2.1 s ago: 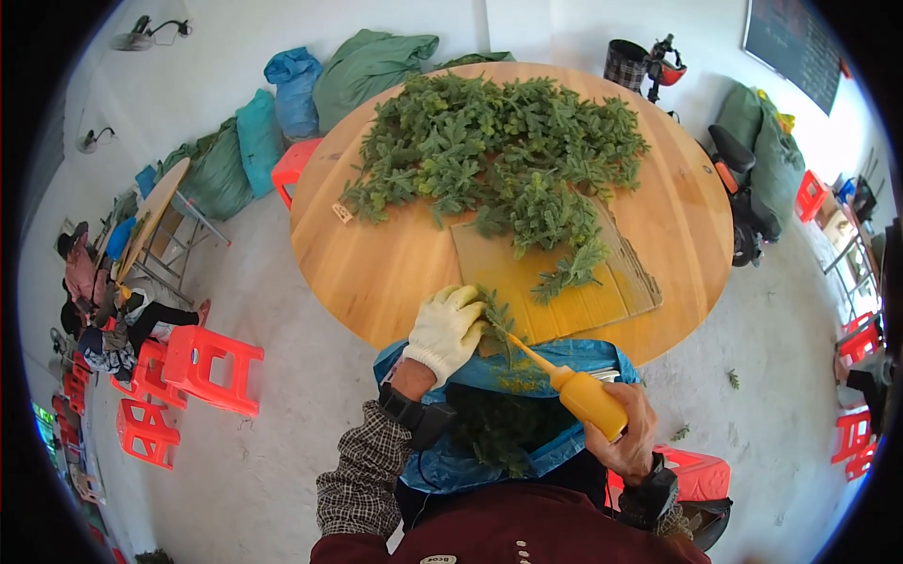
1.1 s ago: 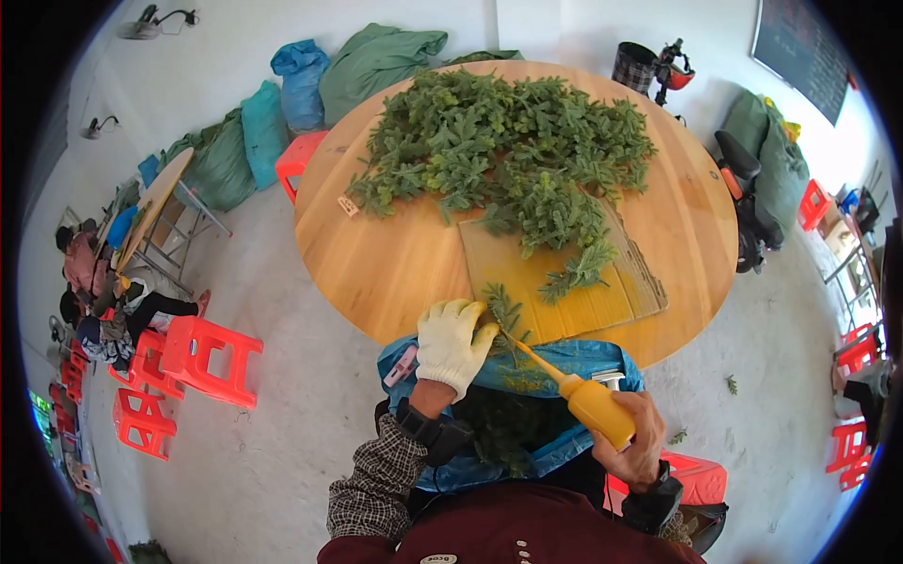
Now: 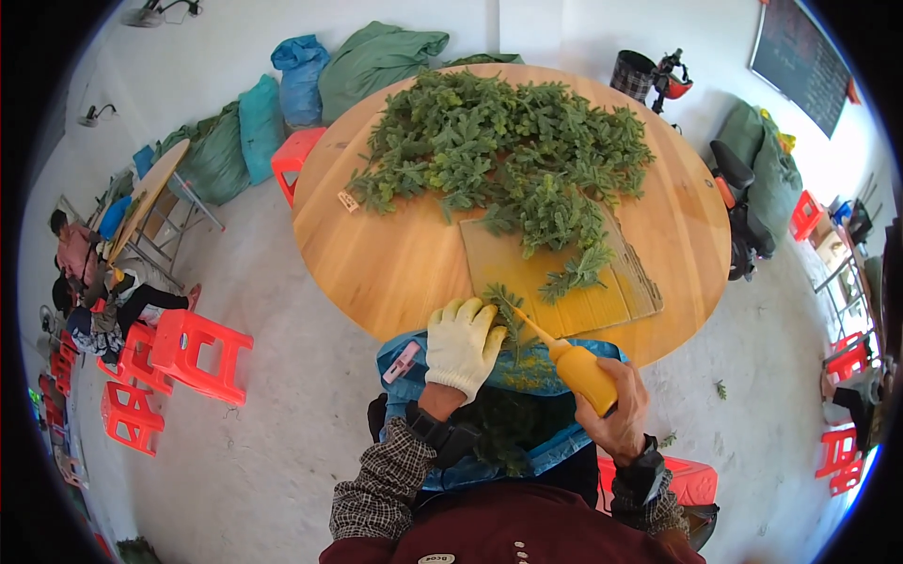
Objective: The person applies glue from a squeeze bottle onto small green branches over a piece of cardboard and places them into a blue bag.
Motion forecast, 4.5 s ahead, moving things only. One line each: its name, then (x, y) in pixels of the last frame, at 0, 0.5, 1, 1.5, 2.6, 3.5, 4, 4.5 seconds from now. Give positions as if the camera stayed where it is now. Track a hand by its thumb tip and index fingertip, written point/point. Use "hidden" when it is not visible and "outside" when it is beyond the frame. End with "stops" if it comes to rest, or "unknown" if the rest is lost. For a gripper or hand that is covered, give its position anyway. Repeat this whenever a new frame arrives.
yellow squeeze bottle: (583, 375) (593, 386) (591, 398) (589, 388) (600, 405) (594, 433) (602, 444) (595, 437)
right hand: (583, 393)/(602, 363) (590, 405)/(610, 372) (586, 416)/(609, 384) (586, 408)/(608, 375) (594, 423)/(619, 394) (584, 452)/(612, 423) (591, 458)/(619, 429) (585, 454)/(613, 427)

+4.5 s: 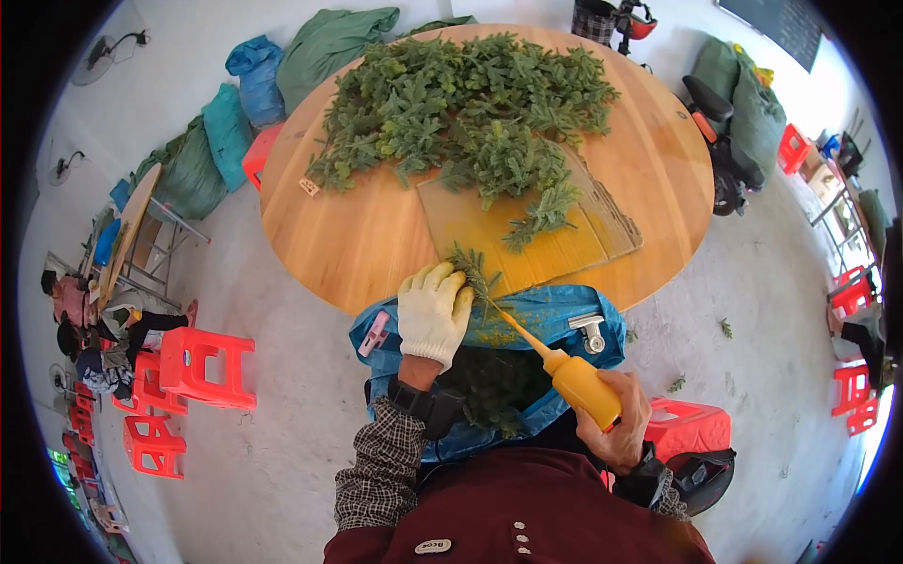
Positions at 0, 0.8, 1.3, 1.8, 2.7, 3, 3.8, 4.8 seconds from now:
yellow squeeze bottle: (583, 388) (603, 340) (545, 350) hidden hidden hidden (626, 355) (618, 300)
small green branch: (474, 275) (491, 267) (479, 316) hidden hidden hidden hidden hidden
small green branch: (529, 228) (529, 228) (529, 228) (529, 228) (529, 228) (529, 228) (529, 228) (489, 284)
left hand: (466, 291)/(460, 276) (485, 285)/(474, 277) (488, 359)/(476, 352) (472, 371)/(461, 366) (481, 376)/(472, 372) (492, 382)/(482, 379) (506, 262)/(495, 241) (444, 291)/(444, 282)
right hand: (575, 407)/(600, 375) (611, 385)/(630, 367) (596, 412)/(599, 371) (579, 375)/(585, 350) (583, 387)/(581, 354) (564, 376)/(571, 341) (624, 375)/(641, 342) (614, 318)/(636, 287)

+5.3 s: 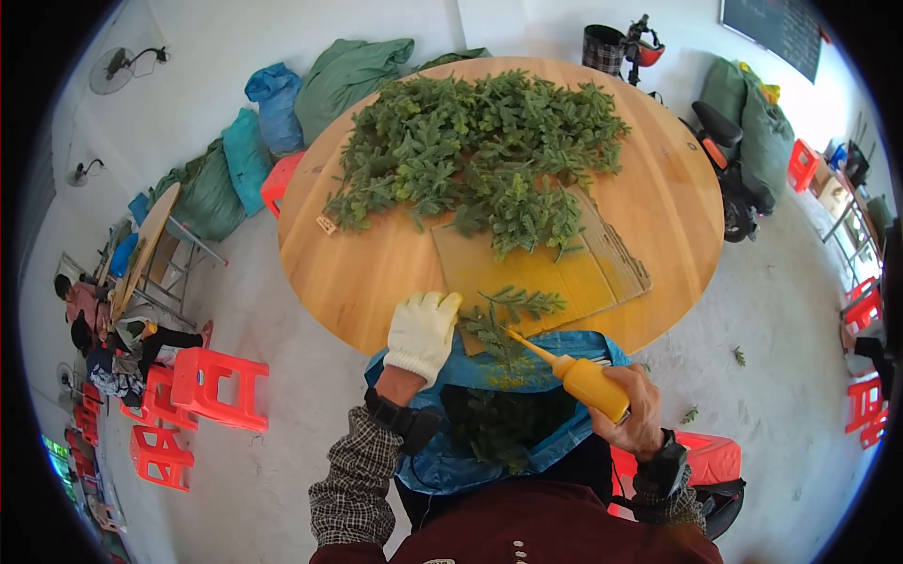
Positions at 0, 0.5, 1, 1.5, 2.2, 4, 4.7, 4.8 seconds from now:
yellow squeeze bottle: (593, 386) (596, 395) (586, 394) (579, 379) (596, 383) (593, 433) (603, 421) (606, 422)
left hand: (453, 322)/(455, 302) (484, 333)/(458, 290) (484, 335)/(452, 300) (497, 340)/(466, 307) (500, 339)/(468, 306) (494, 333)/(469, 307) (509, 330)/(482, 307) (510, 330)/(484, 306)
right hand: (589, 407)/(607, 371) (592, 417)/(614, 381) (584, 414)/(603, 381) (580, 398)/(595, 363) (596, 402)/(610, 367) (587, 451)/(608, 420) (609, 452)/(625, 424) (610, 461)/(627, 430)

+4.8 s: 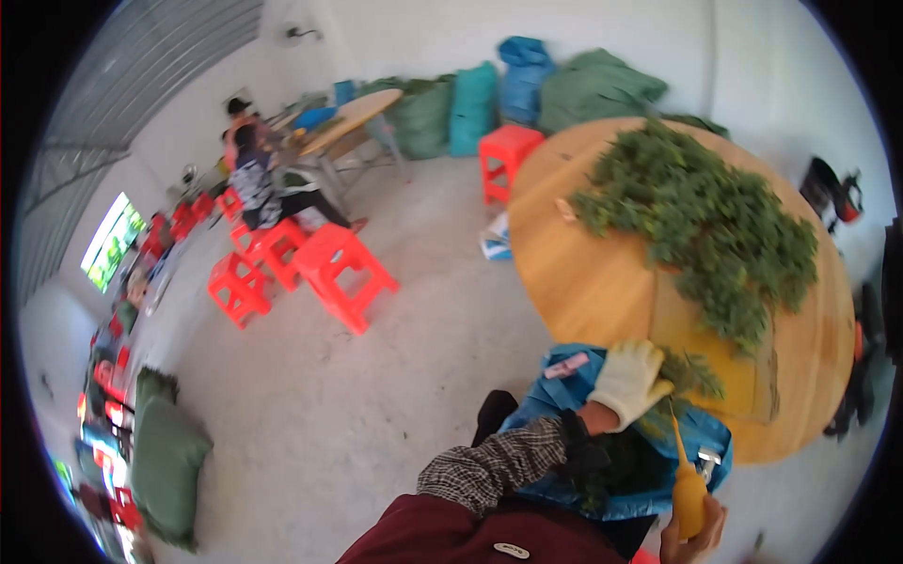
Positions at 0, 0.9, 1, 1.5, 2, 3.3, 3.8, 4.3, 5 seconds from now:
yellow squeeze bottle: (690, 501) (693, 474) (687, 472) (679, 445) (668, 449) (717, 488) (711, 491) (699, 478) (708, 484)
small green branch: (672, 378) (666, 380) (665, 379) (664, 380) (663, 382) (668, 405) (658, 419) (650, 434) hidden
small green branch: (701, 375) (701, 375) (701, 375) (701, 375) (701, 375) (701, 375) (669, 366) (659, 372) (672, 377)
left hand: (666, 386)/(658, 355) (665, 381)/(657, 355) (663, 380)/(657, 354) (661, 376)/(652, 352) (654, 370)/(652, 358) (657, 387)/(663, 370) (643, 385)/(642, 375) (650, 405)/(641, 395) (664, 416)/(652, 409)
right hand: (670, 535)/(700, 515) (677, 517)/(711, 495) (670, 523)/(707, 499) (668, 515)/(703, 498) (676, 502)/(709, 480) (702, 501)/(733, 487) (699, 503)/(730, 488) (682, 492)/(717, 475) (691, 495)/(729, 479)

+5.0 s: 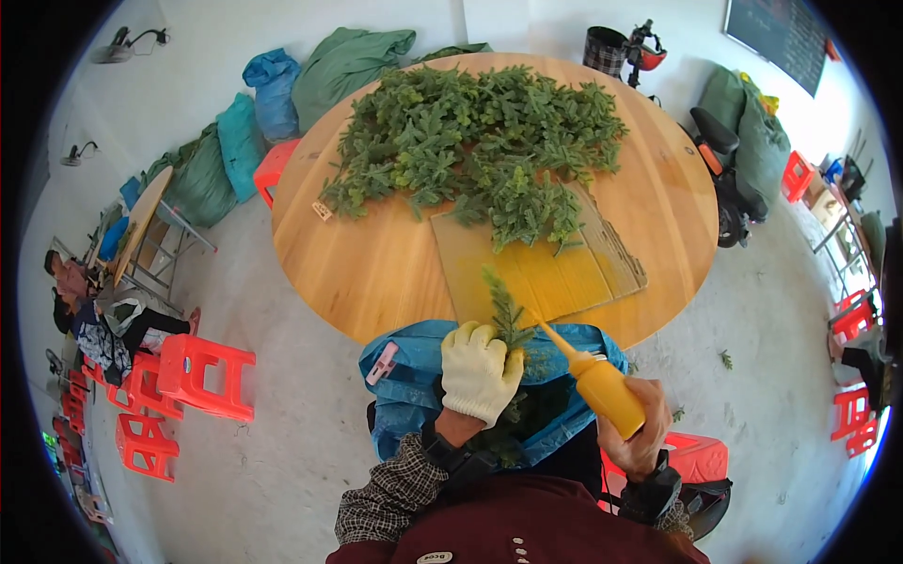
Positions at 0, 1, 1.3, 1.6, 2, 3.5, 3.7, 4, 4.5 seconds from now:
yellow squeeze bottle: (608, 395) (600, 387) (600, 385) (604, 378) (602, 375) (601, 376) (603, 384) (605, 396) (613, 410)
small green branch: (505, 312) (522, 301) stops
left hand: (519, 353)/(502, 354) (528, 339)/(515, 313) (534, 335)/(516, 289) stops

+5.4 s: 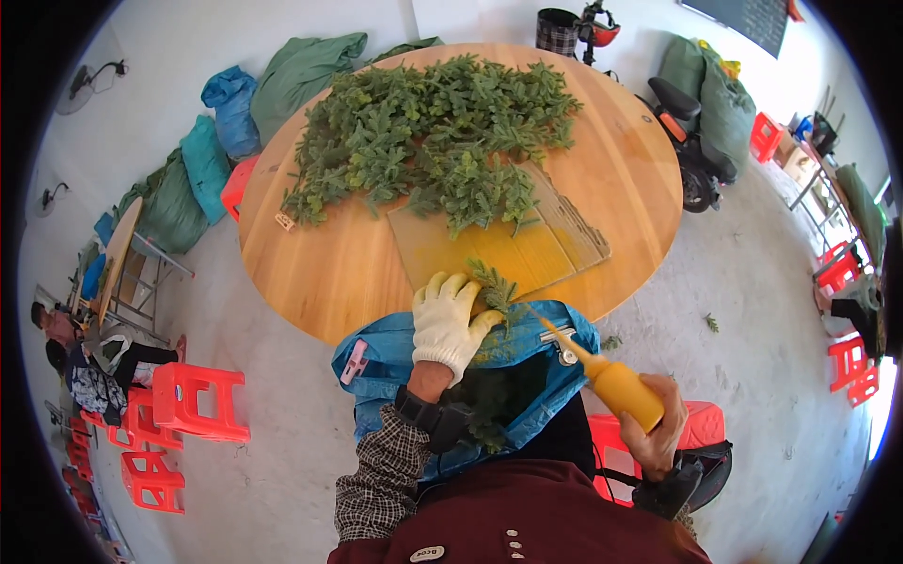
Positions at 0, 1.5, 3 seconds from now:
yellow squeeze bottle: (624, 392) (589, 338) (580, 341)
left hand: (494, 317)/(474, 288) (434, 346)/(433, 330) (464, 305)/(437, 266)
right hand: (612, 412)/(638, 378) (587, 357)/(600, 322) (570, 360)/(589, 320)

